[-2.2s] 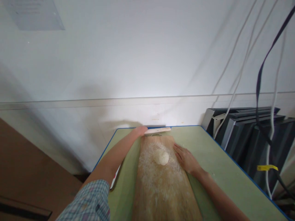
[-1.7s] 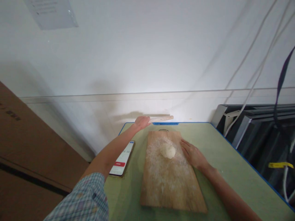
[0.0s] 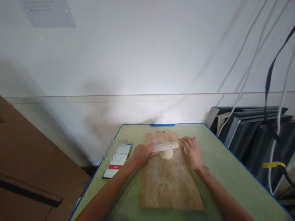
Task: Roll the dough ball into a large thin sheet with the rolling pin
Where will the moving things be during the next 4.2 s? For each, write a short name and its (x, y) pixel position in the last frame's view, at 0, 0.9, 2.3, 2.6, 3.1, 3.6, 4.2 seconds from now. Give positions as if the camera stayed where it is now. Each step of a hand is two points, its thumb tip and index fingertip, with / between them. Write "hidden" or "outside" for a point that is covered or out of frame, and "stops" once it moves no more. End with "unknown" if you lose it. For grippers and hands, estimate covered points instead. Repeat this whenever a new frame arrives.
wooden rolling pin: (165, 147) (166, 149) (168, 143) (167, 146) (168, 154) (169, 162) (169, 161)
left hand: (158, 152)/(152, 150) (159, 153)/(151, 150) (158, 136)/(152, 142) (158, 140)/(153, 146) (157, 147)/(152, 153) (159, 162)/(154, 160) (151, 164)/(153, 160)
right hand: (183, 146)/(178, 141) (184, 150)/(182, 150) (183, 148)/(182, 148) (175, 152)/(181, 153) (179, 151)/(182, 158) (180, 162)/(183, 165) (183, 164)/(180, 159)

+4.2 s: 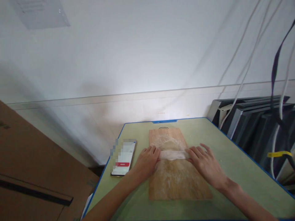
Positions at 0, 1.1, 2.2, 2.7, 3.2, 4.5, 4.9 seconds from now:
wooden rolling pin: (173, 155) hidden (165, 134) (166, 137) (163, 141) (176, 130) (171, 135)
pale piece of dough: (171, 150) hidden (166, 140) (166, 144) (168, 151) (170, 145) (166, 147)

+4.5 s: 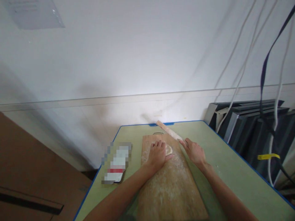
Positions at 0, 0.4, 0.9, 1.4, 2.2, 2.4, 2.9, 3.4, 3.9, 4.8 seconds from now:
wooden rolling pin: (172, 134) (168, 139) (164, 148) (165, 153) (164, 161) (163, 163) (161, 167) (159, 174) (162, 158) (165, 162)
pale piece of dough: (166, 150) (163, 152) (161, 153) (163, 154) (162, 155) (162, 155) (161, 156) (160, 158) (162, 159) (161, 157)
left hand: (173, 154)/(165, 146) (149, 139)/(146, 132) (159, 138)/(159, 137) (155, 142)/(157, 139) (151, 152)/(154, 145) (151, 153)/(154, 146) (149, 158)/(152, 149) (145, 165)/(149, 156) (153, 143)/(155, 140) (158, 142)/(157, 134)
right hand: (181, 141)/(184, 146) (179, 146)/(183, 151) (173, 155)/(176, 156) (171, 160)/(177, 160) (170, 173)/(174, 163) (173, 174)/(174, 164) (179, 180)/(172, 168) (180, 187)/(170, 176) (174, 167)/(172, 164) (167, 172)/(171, 156)

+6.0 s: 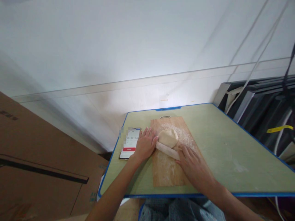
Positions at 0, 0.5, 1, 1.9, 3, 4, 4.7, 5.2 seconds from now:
wooden rolling pin: (167, 150) (167, 138) (168, 139) (173, 140) (181, 143) (176, 139) (182, 146) (179, 146)
left hand: (156, 137)/(156, 132) (158, 152)/(157, 151) (163, 154)/(162, 154) (182, 164)/(169, 146) (172, 155)/(175, 144) (176, 151)/(165, 132) (177, 157)/(172, 143) (174, 152)/(169, 136)
right hand: (178, 158)/(177, 150) (177, 129)/(175, 126) (161, 118)/(163, 120) (169, 121)/(166, 119) (185, 125)/(181, 125) (181, 124)/(176, 122) (195, 137)/(190, 131) (195, 130)/(189, 129)

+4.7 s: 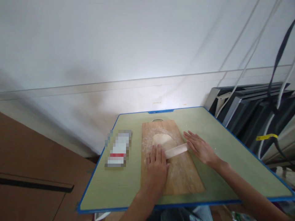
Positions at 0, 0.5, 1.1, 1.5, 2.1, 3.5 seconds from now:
wooden rolling pin: (173, 152) (169, 153) (163, 144) (164, 142) (163, 138) (161, 132)
left hand: (167, 164)/(163, 149) (164, 159)/(160, 141) (151, 151)/(151, 147) (163, 145)/(157, 133) (161, 133)/(155, 131) (156, 122)/(152, 124)
right hand: (186, 142)/(181, 136) (185, 136)/(181, 134) (173, 134)/(176, 139) (171, 134)/(168, 130) (165, 129)/(163, 126) (165, 120)/(163, 118)

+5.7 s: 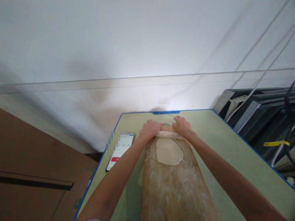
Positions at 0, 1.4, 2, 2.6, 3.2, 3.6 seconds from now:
wooden rolling pin: (166, 134) (165, 142) (164, 133) (161, 129) (164, 133) (165, 137)
right hand: (175, 122)/(174, 121) (172, 139)/(172, 131) (168, 126)/(168, 123) (166, 119)/(168, 115) (171, 127)/(170, 126) (173, 134)/(173, 133)

